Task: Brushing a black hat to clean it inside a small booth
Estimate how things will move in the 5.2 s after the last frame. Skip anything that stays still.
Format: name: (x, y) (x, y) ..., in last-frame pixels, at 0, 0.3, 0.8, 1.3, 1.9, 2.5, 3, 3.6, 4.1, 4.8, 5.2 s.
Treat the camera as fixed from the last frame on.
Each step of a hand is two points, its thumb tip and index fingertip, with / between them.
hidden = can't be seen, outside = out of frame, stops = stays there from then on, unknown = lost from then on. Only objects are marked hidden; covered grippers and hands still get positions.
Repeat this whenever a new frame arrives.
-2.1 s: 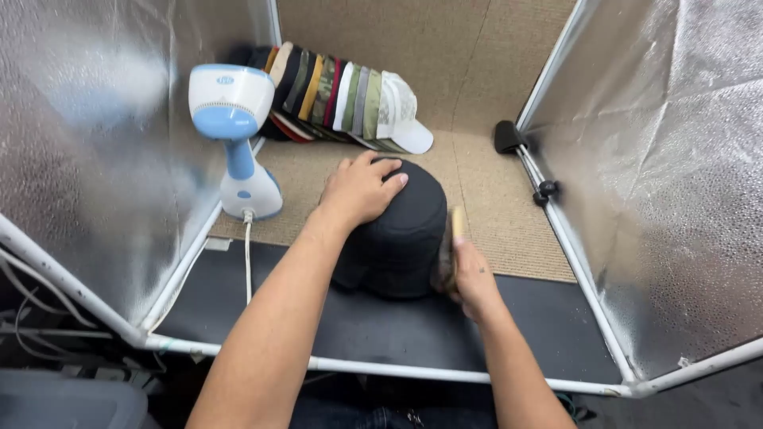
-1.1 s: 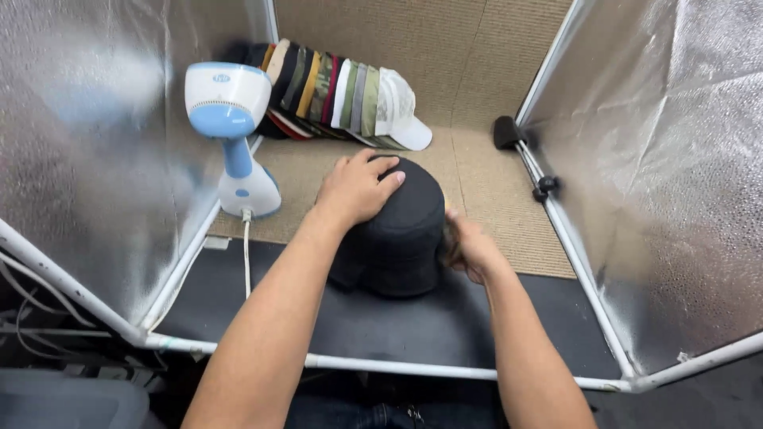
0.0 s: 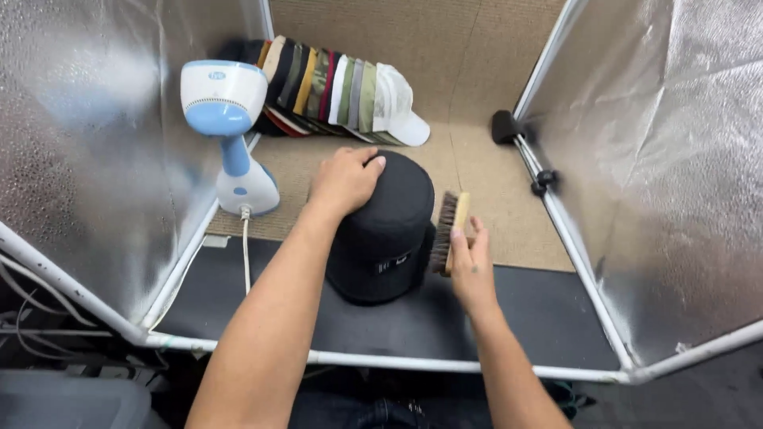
black bucket hat: (381, 229) (381, 224) (388, 223) (385, 226) (386, 226) (385, 223) (387, 223) (388, 224) (389, 225) (405, 219) (404, 225)
wooden bristle brush: (451, 232) (434, 231) (363, 284) (400, 282) (473, 208) (431, 132) (427, 151) (408, 128) (408, 132) (474, 177) (425, 199)
left hand: (380, 159)/(374, 150) (379, 157)/(375, 150) (382, 161)/(376, 153) (381, 162)/(375, 154) (344, 159)/(331, 151) (354, 205)/(326, 178) (392, 218)/(328, 180) (389, 218)/(334, 181) (389, 219)/(334, 182) (392, 198)/(350, 161) (412, 261)/(348, 186)
right hand: (457, 229)/(470, 221) (424, 255)/(456, 223) (382, 306)/(375, 272) (414, 296)/(410, 266) (482, 205)/(486, 188) (434, 132)/(439, 120) (428, 147)/(433, 148) (403, 131)/(414, 126) (404, 130)/(411, 130) (489, 167)/(486, 161) (434, 225)/(434, 195)

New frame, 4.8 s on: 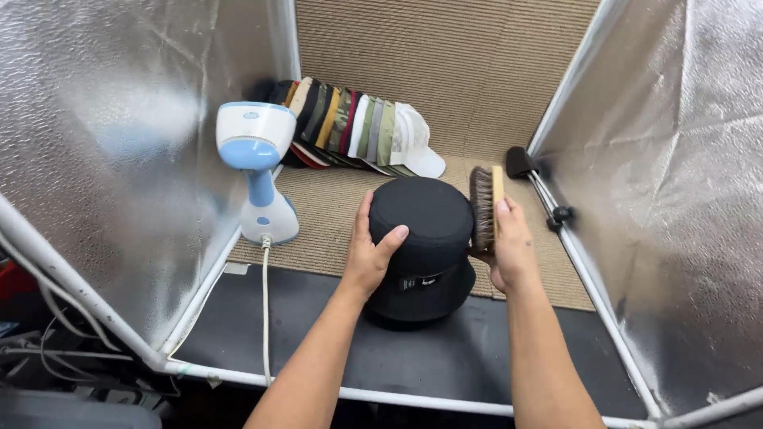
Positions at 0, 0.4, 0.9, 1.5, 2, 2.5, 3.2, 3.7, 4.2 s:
wooden bristle brush: (488, 209) (440, 230) (445, 160) (399, 165) (491, 219) (479, 204) (401, 212) (393, 202) (438, 178)
left hand: (408, 228)/(367, 191) (426, 290)/(366, 215) (421, 282)/(367, 214) (425, 285)/(370, 217) (426, 279)/(372, 211) (419, 283)/(364, 215) (422, 281)/(367, 216) stops
right hand: (502, 200)/(499, 194) (449, 255)/(449, 226) (441, 165)/(449, 163) (397, 173)/(405, 165) (471, 204)/(478, 208) (487, 201)/(487, 185) (409, 229)/(407, 214) (405, 215)/(396, 191) (437, 172)/(440, 174)

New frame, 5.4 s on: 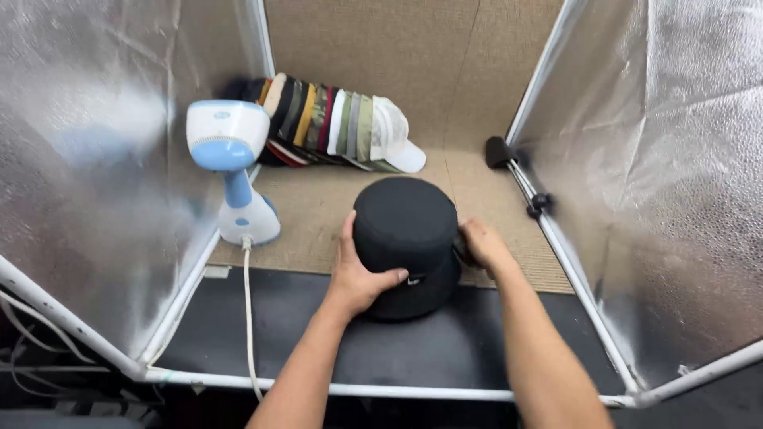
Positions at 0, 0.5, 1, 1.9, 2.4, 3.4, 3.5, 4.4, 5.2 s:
black bucket hat: (404, 247) (402, 247) (380, 246) (385, 244) (387, 247) stops
wooden bristle brush: (463, 248) (480, 233) (449, 254) (431, 257) (439, 271) (451, 183) (446, 187) (445, 274) (413, 282)
left hand: (405, 274)/(350, 210) (403, 275)/(348, 212) (345, 213)/(349, 169) (402, 194)/(385, 182) (404, 198)/(386, 186) (365, 234)/(329, 219) (375, 240)/(333, 222) (398, 186)/(387, 179) (397, 191)/(388, 182)
right hand: (454, 224)/(457, 228) (488, 221)/(490, 226) (460, 244)/(472, 237) (433, 259)/(460, 246) (442, 256)/(441, 260) (467, 176)/(447, 173) (461, 179)/(438, 177) (443, 271)/(484, 257) (413, 286)/(450, 270)

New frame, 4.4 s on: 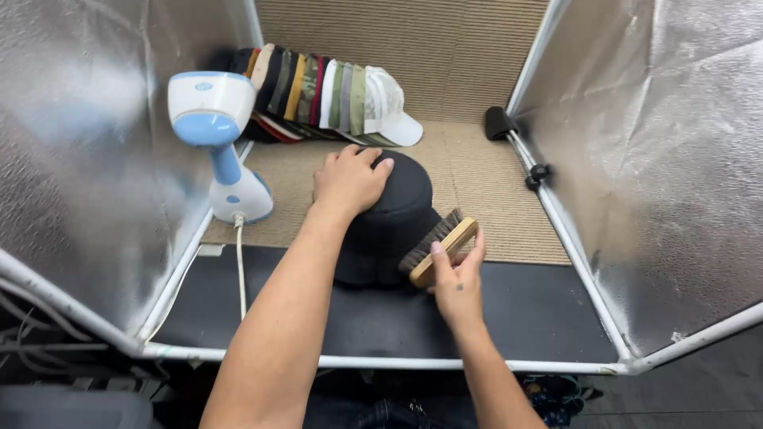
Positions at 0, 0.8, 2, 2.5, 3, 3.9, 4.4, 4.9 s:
wooden bristle brush: (438, 248) (404, 256) (445, 243) (436, 236) (465, 214) (447, 227) (382, 253) (406, 253)
left hand: (387, 159)/(377, 152) (386, 163)/(378, 156) (385, 162)/(377, 154) (385, 161)/(378, 153) (386, 162)/(377, 152) (365, 147)/(346, 126) (386, 160)/(380, 153) (386, 158)/(382, 151)
right hand: (435, 245)/(478, 230) (403, 260)/(442, 244) (446, 227)/(448, 226) (435, 217)/(432, 223) (473, 205)/(485, 201) (452, 231)/(478, 215) (369, 269)/(413, 230) (390, 262)/(441, 235)

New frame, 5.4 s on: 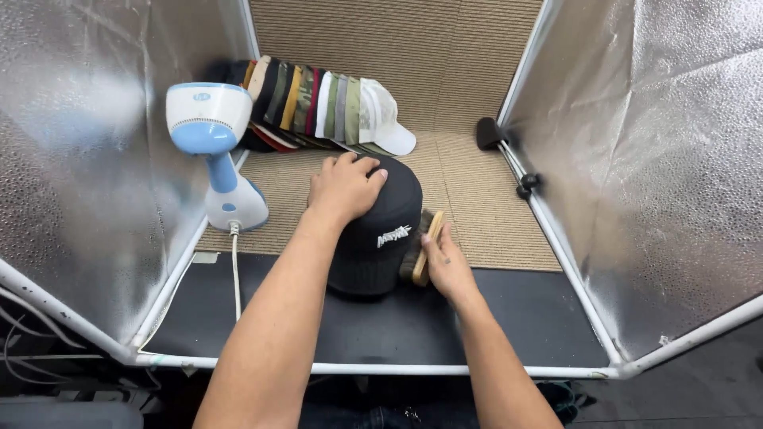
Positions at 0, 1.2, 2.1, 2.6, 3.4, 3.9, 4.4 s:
wooden bristle brush: (423, 247) (422, 236) (428, 242) (445, 184) (437, 228) (360, 277) (410, 241)
left hand: (381, 170)/(376, 164) (382, 169)/(377, 163) (378, 167)/(373, 159) (341, 188)/(316, 173) (384, 169)/(382, 162) stops
right hand: (420, 230)/(442, 217) (416, 242)/(442, 244) (428, 228)/(432, 236) (463, 179)/(452, 183) (429, 238)/(462, 212) (373, 303)/(370, 266) (399, 263)/(439, 223)

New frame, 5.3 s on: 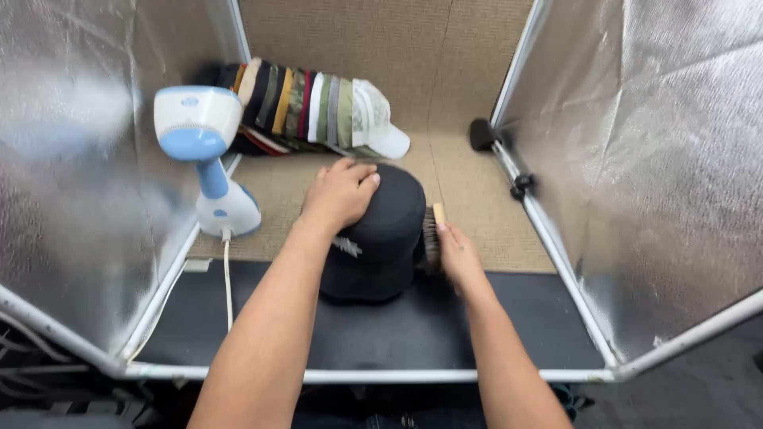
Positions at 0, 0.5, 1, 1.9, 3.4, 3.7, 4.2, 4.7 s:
black bucket hat: (372, 232) (371, 232) (373, 231) (358, 220) (363, 219) (362, 219) (365, 217) (358, 218)
wooden bristle brush: (435, 236) (432, 233) (447, 244) (383, 239) (418, 219) (422, 203) (422, 236) (439, 173)
left hand: (372, 175)/(374, 170) (372, 177)/(372, 170) (374, 175)/(374, 168) (346, 157)/(341, 135) (364, 171)/(361, 161) (363, 172)/(359, 162) (365, 171)/(361, 162) (336, 182)/(305, 163)
right hand: (440, 224)/(438, 224) (436, 223)/(433, 222) (440, 252)/(465, 222) (375, 259)/(416, 215) (422, 205)/(429, 188) (432, 189)/(432, 183) (424, 222)/(442, 216) (456, 165)/(434, 165)

